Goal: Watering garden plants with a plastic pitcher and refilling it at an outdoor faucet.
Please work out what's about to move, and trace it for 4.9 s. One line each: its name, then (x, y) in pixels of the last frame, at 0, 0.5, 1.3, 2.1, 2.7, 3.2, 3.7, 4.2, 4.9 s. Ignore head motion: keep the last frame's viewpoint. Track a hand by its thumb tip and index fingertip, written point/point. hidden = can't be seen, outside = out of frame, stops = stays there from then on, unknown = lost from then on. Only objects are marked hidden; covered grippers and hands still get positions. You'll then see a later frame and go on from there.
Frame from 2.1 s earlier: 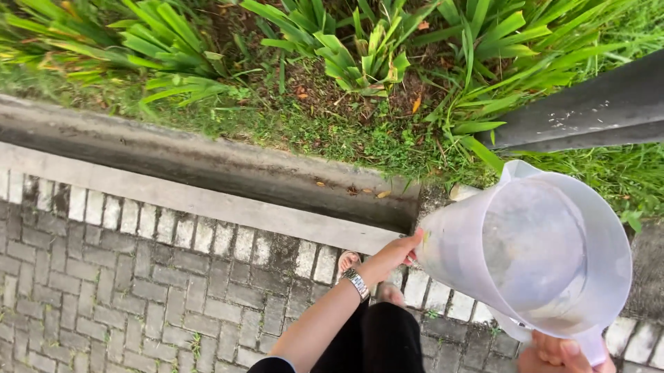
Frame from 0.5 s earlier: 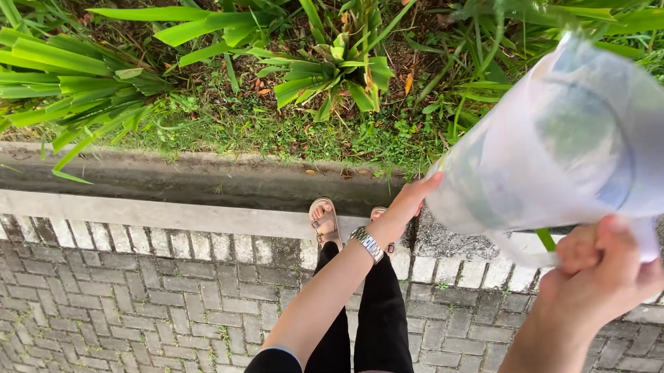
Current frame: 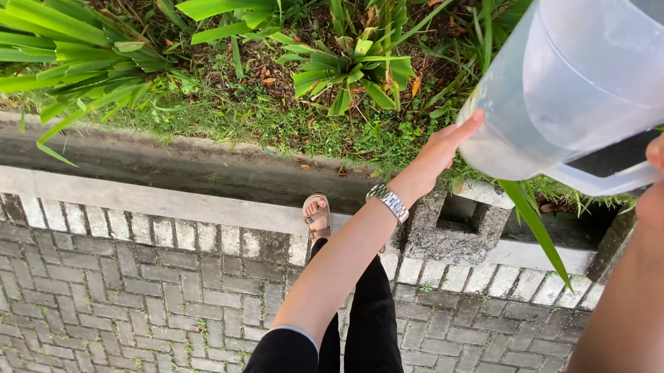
translucent plastic pitcher: (565, 88) (510, 70) (449, 141) (371, 181) (320, 153) (221, 69) (102, 17) (123, 60) (176, 137)
left hand: (475, 120)/(474, 130) (424, 115)/(430, 141) (385, 195)/(388, 211) (334, 221)/(335, 233) (289, 192)/(286, 209) (226, 132)/(252, 155) (158, 89)/(203, 110) (167, 128)/(205, 146) (214, 186)/(228, 205)

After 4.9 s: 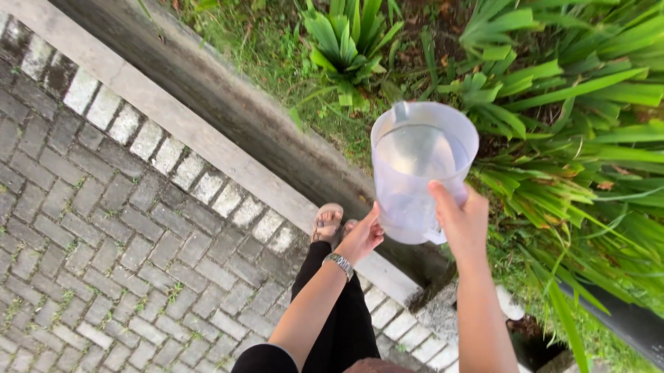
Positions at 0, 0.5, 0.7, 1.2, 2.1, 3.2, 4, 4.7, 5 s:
translucent plastic pitcher: (420, 171) (381, 156) (356, 141) (321, 101) (356, 40) outside (255, 10) (188, 1) outside
left hand: (376, 203)/(373, 222) (335, 187)/(333, 206) (311, 174)/(306, 191) (277, 138)/(270, 157) (300, 99)/(293, 116) outside/(294, 11) (242, 81)/(258, 105) (132, 24)/(151, 37) outside
right hand: (434, 184)/(435, 196) (385, 167)/(389, 182) (358, 151)/(361, 167) (317, 98)/(318, 115) (369, 15)/(362, 39) outside outside outside/(205, 10) outside

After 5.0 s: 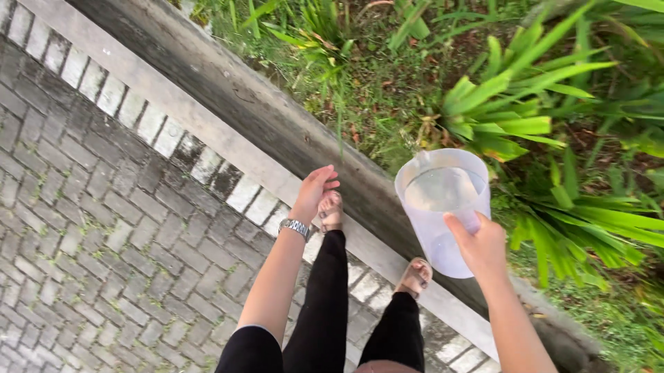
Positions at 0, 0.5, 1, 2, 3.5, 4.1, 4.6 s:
translucent plastic pitcher: (446, 210) (378, 140) (414, 114) (496, 33) outside outside outside
left hand: (328, 166)/(331, 168) (276, 130)/(282, 133) (268, 127)/(275, 128) (220, 41)/(230, 46) (146, 64)/(161, 67) (139, 33)/(152, 36) (90, 0)/(106, 6)
right hand: (447, 215)/(456, 216) (383, 141)/(392, 146) (425, 97)/(430, 114) outside outside outside outside

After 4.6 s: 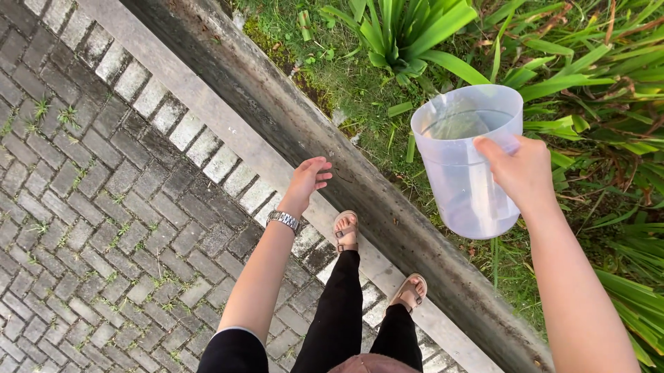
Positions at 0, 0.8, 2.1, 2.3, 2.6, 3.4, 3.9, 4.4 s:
translucent plastic pitcher: (469, 161) (529, 132) hidden hidden outside outside outside outside
left hand: (322, 160)/(326, 159) (292, 170)/(296, 167) (242, 79)/(249, 84) (239, 81)/(246, 86) (224, 88)/(230, 87) (216, 54)/(225, 55) (186, 24)/(195, 25) outside
right hand: (482, 142)/(486, 155) (546, 90)/(553, 108) unknown

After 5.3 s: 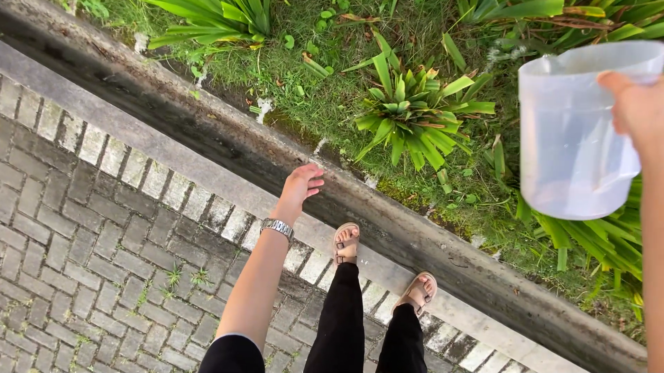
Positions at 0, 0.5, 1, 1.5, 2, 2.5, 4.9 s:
translucent plastic pitcher: (581, 130) (547, 129) (510, 128) (465, 127) (383, 111) (274, 51) outside
left hand: (313, 171)/(317, 167) (299, 181)/(304, 177) (285, 190)/(289, 186) (284, 194)/(290, 188) (239, 160)/(248, 155) (169, 126)/(180, 124) (16, 21)/(35, 23)

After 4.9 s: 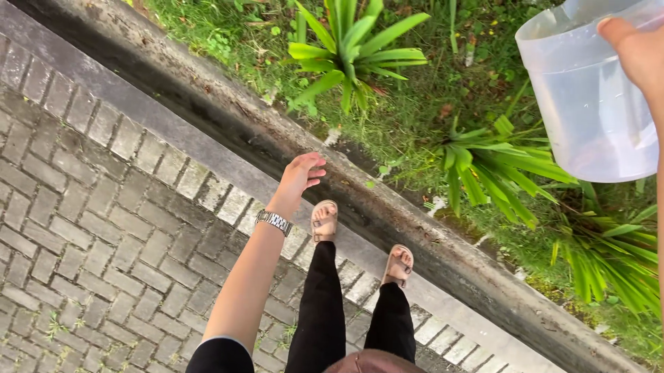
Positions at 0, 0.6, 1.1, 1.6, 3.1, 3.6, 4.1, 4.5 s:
translucent plastic pitcher: (593, 93) (537, 69) (479, 43) (423, 88) outside outside outside outside
left hand: (313, 159)/(318, 155) (259, 139)/(267, 136) (258, 143)/(265, 139) (239, 141)/(246, 136) (115, 43)/(130, 42) outside outside outside/(47, 3)

